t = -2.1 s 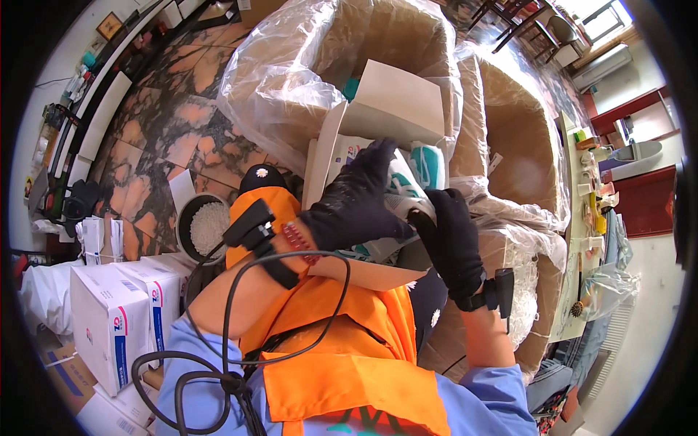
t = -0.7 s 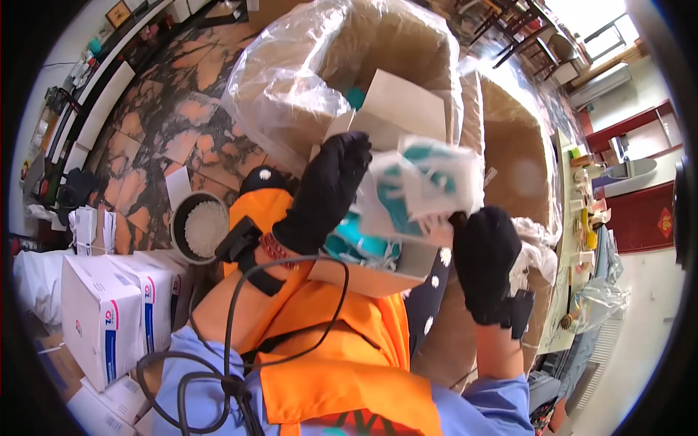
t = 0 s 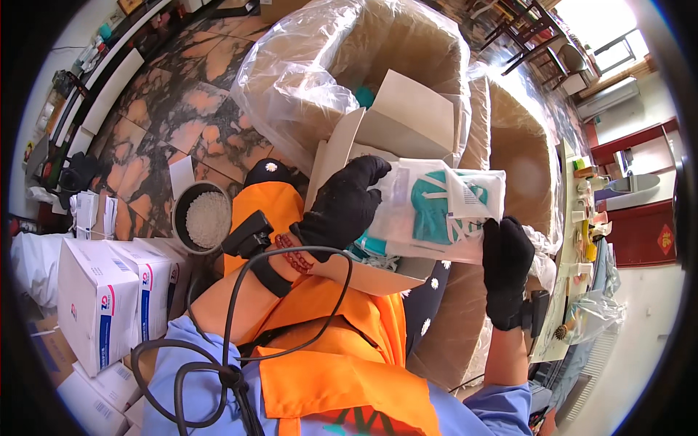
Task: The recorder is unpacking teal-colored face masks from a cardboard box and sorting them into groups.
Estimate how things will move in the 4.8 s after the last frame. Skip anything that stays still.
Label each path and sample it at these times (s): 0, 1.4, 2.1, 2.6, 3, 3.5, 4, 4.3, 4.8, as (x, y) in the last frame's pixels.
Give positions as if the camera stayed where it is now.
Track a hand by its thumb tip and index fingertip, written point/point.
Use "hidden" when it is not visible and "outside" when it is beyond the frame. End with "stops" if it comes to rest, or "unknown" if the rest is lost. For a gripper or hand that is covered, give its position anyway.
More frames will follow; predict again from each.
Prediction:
bunch of white mask packets: (438, 209) (447, 223) (429, 221) (426, 214) (452, 214) (491, 211) (484, 246) (494, 233) (500, 247)
teal face mask: (442, 207) (446, 223) (428, 224) (421, 212) (416, 197) (383, 242) hidden hidden hidden
teal face mask: hidden hidden hidden hidden hidden (445, 191) (440, 223) (424, 202) (399, 203)
left hand: (373, 192)/(381, 174) (400, 212)/(403, 204) (389, 227)/(398, 215) (390, 204)/(402, 201) (392, 193)/(393, 191) (381, 210)/(389, 185) (419, 225)/(416, 192) (408, 205)/(403, 189) (429, 222)/(442, 194)
right hand: (485, 228)/(492, 242) (496, 229)/(491, 222) (471, 232)/(468, 229) (454, 249)/(455, 231) (483, 235)/(481, 228) (505, 251)/(515, 235) (511, 265)/(516, 252) (513, 261)/(519, 246) (519, 260)/(514, 249)

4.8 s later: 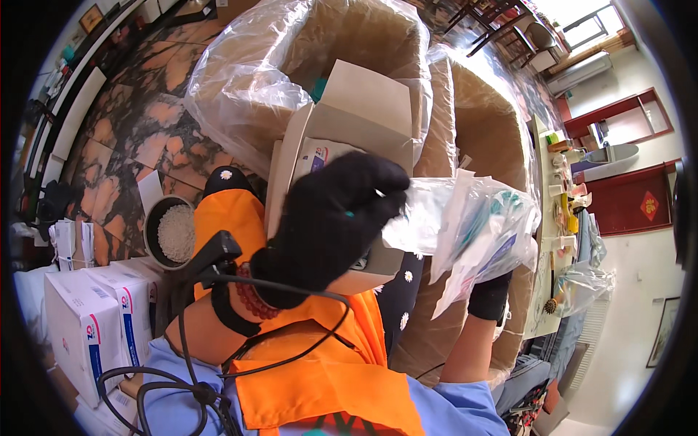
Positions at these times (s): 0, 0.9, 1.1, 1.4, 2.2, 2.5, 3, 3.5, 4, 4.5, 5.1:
bunch of white mask packets: (474, 229) (440, 213) (437, 209) (430, 206) (422, 204) (408, 213) (409, 214) (484, 227) (485, 233) (483, 249) (551, 172)
teal face mask: (353, 197) (303, 204) (303, 204) (303, 204) (303, 204) (303, 204) (303, 204) hidden hidden hidden hidden
teal face mask: hidden (443, 218) (438, 210) (424, 210) (420, 205) (409, 208) (388, 218) (331, 203) (325, 204) stops
teal face mask: hidden hidden hidden hidden hidden hidden hidden hidden (427, 212) (417, 227) (368, 233)
left hand: (385, 215)/(397, 183) (386, 235)/(394, 212) (389, 236)/(386, 208) (379, 219)/(366, 200) (371, 243)/(373, 209) (385, 237)/(384, 199) (390, 252)/(388, 212) (334, 222)/(323, 200) (344, 196)/(339, 177) (362, 260)/(378, 242) (320, 258)/(325, 242)
right hand: (496, 242)/(490, 230) (468, 234)/(469, 217) (462, 235)/(464, 218) (454, 237)/(458, 219) (446, 238)/(449, 221) (436, 240)/(437, 223) (442, 239)/(448, 221) (500, 220)/(494, 212) (456, 223)/(467, 204) (451, 228)/(462, 209) (523, 197)/(529, 197)

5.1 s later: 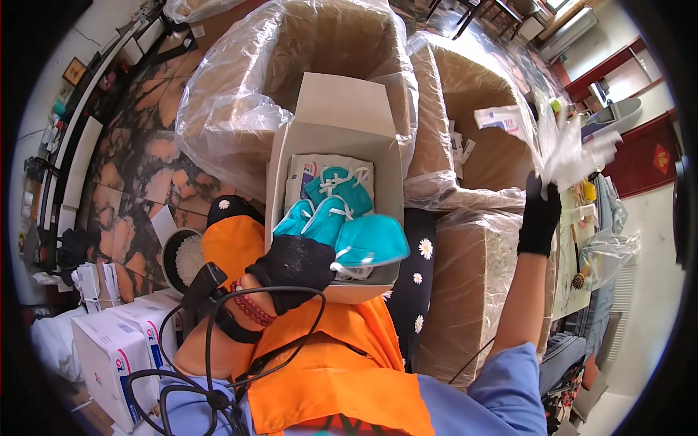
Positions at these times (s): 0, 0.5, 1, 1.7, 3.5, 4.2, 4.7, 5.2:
bunch of white mask packets: (556, 147) (469, 166) stops
bunch of white mask packets: (327, 172) (327, 172) (327, 172) (317, 166) (350, 231) (357, 238) (347, 240) (352, 223)
teal face mask: (369, 242) (366, 241) (343, 245) (334, 229) hidden hidden hidden hidden
left hand: (323, 273)/(326, 257) (352, 221)/(342, 165) (354, 273)/(351, 268) (355, 275)/(354, 270) (323, 146)/(338, 157) (350, 203)/(344, 195) (349, 196)/(347, 197) (331, 160)/(325, 159)
right hand: (532, 178)/(539, 176) (494, 160)/(500, 156) (322, 204)/(319, 187) (334, 171)/(336, 152) (359, 250)/(373, 253) (363, 218)/(367, 205) (343, 222)/(351, 217) (358, 252)/(374, 252)

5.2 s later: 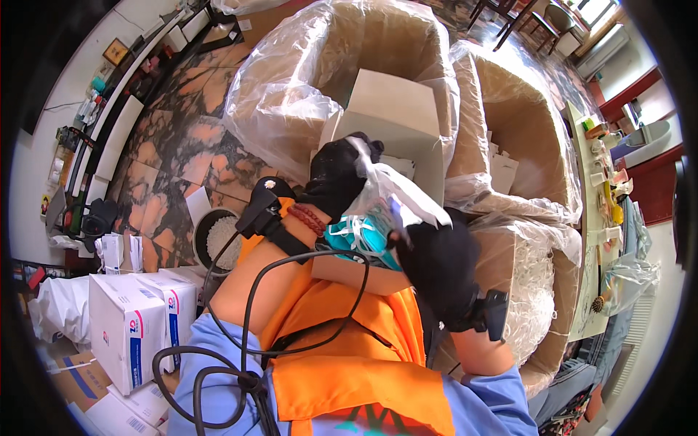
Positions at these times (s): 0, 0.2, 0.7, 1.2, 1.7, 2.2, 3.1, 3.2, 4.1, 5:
bunch of white mask packets: (393, 207) (418, 211) (398, 200) (408, 193) (395, 197) (400, 203) (430, 161) (394, 199) (402, 211) (434, 186)
teal face mask: hidden hidden hidden hidden hidden hidden (410, 158) (383, 202) (380, 216) (421, 185)
left hand: (376, 150)/(369, 150) (381, 145)/(385, 137) (395, 152)/(398, 155) (355, 132)/(369, 157) (350, 133)/(372, 146) (389, 159)/(406, 173) (350, 159)/(363, 154) (338, 141)/(358, 141) (360, 179)/(360, 159) (392, 187)/(387, 167)
right hand: (397, 232)/(412, 234) (433, 198)/(438, 197) (396, 225)/(406, 223) (375, 247)/(379, 233) (436, 242)/(483, 173) (439, 207)/(498, 139) (480, 171)/(471, 179) (448, 191)/(452, 194) (459, 206)/(463, 208) (473, 199)/(466, 201)

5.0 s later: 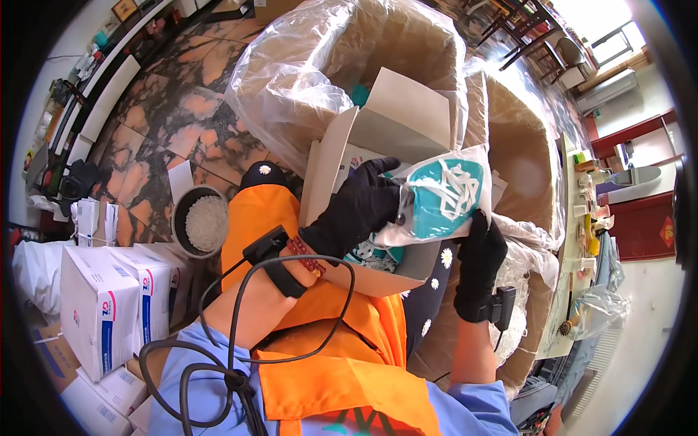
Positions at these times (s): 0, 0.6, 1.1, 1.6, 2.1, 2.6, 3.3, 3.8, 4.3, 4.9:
bunch of white mask packets: (442, 198) (476, 203) (463, 208) (452, 216) (446, 217) (439, 230) (487, 221) (502, 214) (494, 218) (478, 219)
teal face mask: (442, 198) (371, 218) (358, 196) (358, 196) (358, 196) (358, 196) (358, 196) hidden hidden hidden
teal face mask: hidden hidden (452, 205) (444, 211) (433, 214) (433, 226) (450, 223) (388, 193) (362, 192) (362, 192)
left hand: (403, 193)/(398, 171) (355, 188)/(367, 172) (427, 220)/(428, 195) (426, 234)/(436, 207) (411, 227)/(417, 212) (411, 218)/(424, 206) (427, 244)/(430, 234) (376, 215)/(372, 199) (436, 217)/(443, 200) (446, 217)/(426, 197)
right hand: (475, 216)/(467, 217) (514, 228)/(504, 228) (504, 223)/(492, 217) (474, 231)/(477, 221) (470, 239)/(485, 219) (466, 229)/(459, 219) (492, 238)/(490, 210) (516, 232)/(520, 215) (526, 229)/(512, 217) (499, 233)/(503, 220)

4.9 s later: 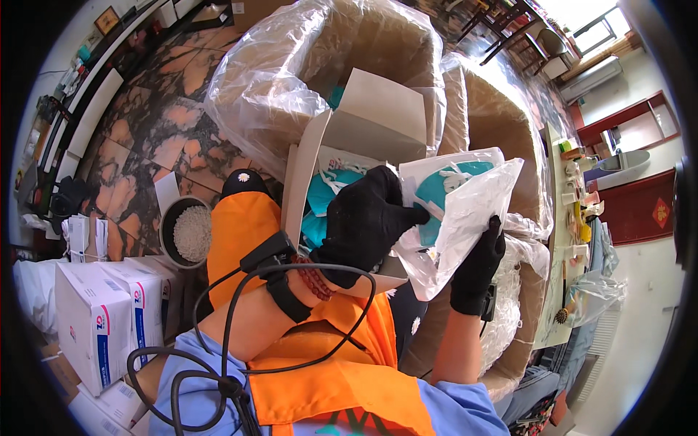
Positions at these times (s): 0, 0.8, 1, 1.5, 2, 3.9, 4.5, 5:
bunch of white mask packets: (458, 213) (443, 216) (471, 212) (469, 213) (455, 212) (490, 227) (482, 218) (465, 222)
teal face mask: (445, 196) (428, 200) (460, 201) (464, 206) (448, 200) (337, 201) stops
left hand: (423, 213)/(401, 194) (418, 215)/(414, 205) (406, 213)/(399, 211) (412, 213)/(411, 204) (403, 201)/(407, 196) (406, 240)/(405, 218) (401, 224)/(404, 210) (398, 211)/(376, 198)
right hand: (481, 225)/(485, 212) (478, 227)/(472, 220) (507, 224)/(498, 213) (496, 227)/(496, 212) (489, 222)/(484, 209) (440, 243)/(461, 209) (433, 236)/(440, 218) (439, 241)/(433, 223)

